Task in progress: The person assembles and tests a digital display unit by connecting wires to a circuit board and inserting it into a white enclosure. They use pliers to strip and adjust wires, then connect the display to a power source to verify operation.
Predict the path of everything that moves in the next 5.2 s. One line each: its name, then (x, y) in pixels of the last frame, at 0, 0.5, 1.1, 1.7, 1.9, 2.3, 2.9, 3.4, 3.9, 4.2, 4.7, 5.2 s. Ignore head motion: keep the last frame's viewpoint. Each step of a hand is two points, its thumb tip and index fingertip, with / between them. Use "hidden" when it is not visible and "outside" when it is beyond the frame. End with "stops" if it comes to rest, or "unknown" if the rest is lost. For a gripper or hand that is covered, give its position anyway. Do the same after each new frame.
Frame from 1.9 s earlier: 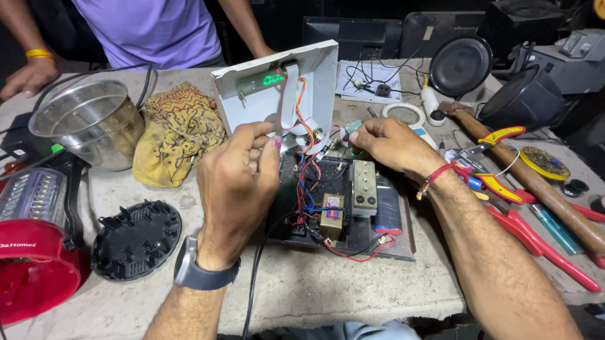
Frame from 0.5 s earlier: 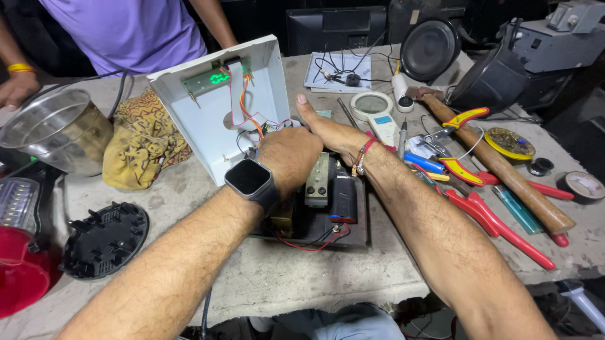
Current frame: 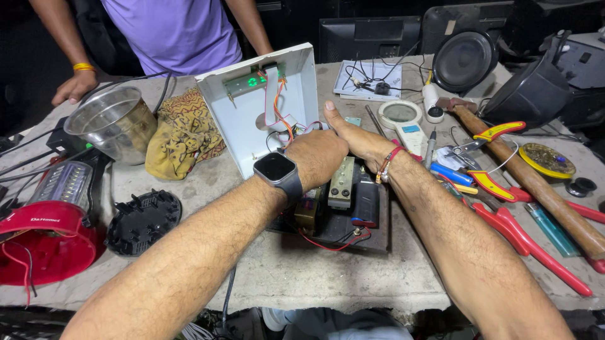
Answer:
left hand: (325, 157)/(328, 156) (321, 162)/(326, 160) (326, 160)/(325, 157) (322, 160)/(321, 155) (323, 161)/(323, 157) (324, 162)/(322, 160) (325, 158)/(322, 156) (323, 159)/(321, 157) (327, 159)/(329, 156) (339, 154)/(338, 154) (329, 159)/(330, 156) (323, 162)/(327, 158)
right hand: (332, 107)/(333, 124) (331, 110)/(331, 125) (335, 106)/(328, 120) (329, 104)/(320, 125) (329, 105)/(320, 123) (327, 109)/(321, 128) (330, 108)/(321, 120) (330, 109)/(322, 122) (333, 104)/(322, 122) (335, 105)/(331, 127) (335, 108)/(327, 124) (334, 108)/(328, 121)

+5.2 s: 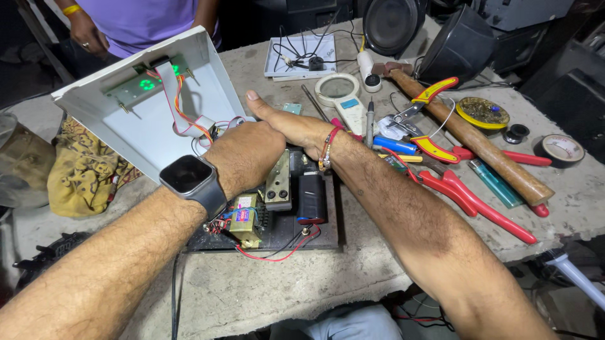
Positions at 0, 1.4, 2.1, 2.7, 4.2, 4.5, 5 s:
red-handled pliers: (444, 188) (444, 188) (444, 188) hidden (495, 172) (488, 173) (458, 44)
left hand: (255, 160)/(260, 153) (226, 135)/(241, 125) (92, 138)/(91, 121) (89, 134)/(87, 119) (155, 141)/(149, 135) (146, 144)/(140, 137) (35, 131)/(53, 141)
right hand: (253, 97)/(259, 111) (264, 82)/(287, 95) (438, 194)/(453, 184) (455, 182)/(459, 171) (517, 136)/(503, 135) (529, 143)/(536, 96) outside

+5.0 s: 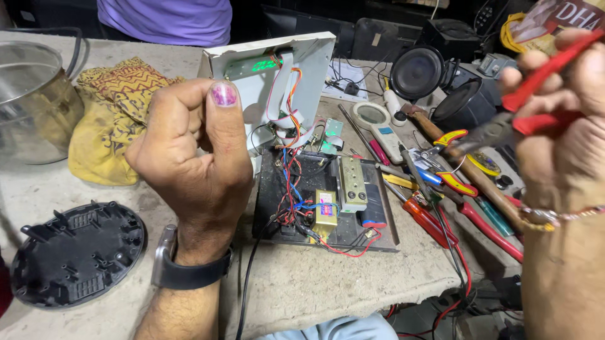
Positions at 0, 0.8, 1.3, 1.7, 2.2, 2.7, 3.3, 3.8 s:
red-handled pliers: (525, 115) (359, 118) (344, 127) (341, 125) (343, 125) (342, 125) (344, 126) hidden
left hand: (227, 87)/(224, 100) (191, 74)/(171, 60) (182, 69)/(168, 57) (189, 69)/(175, 58) (198, 76)/(179, 59) (200, 77)/(183, 59) (314, 134)/(307, 105) (341, 144)/(343, 131)
right hand: (574, 75)/(578, 62) (368, 84)/(373, 57) (355, 98)/(355, 74) (352, 95)/(349, 72) (355, 93)/(353, 72) (351, 91)/(351, 75) (331, 78)/(360, 83) (318, 91)/(373, 95)

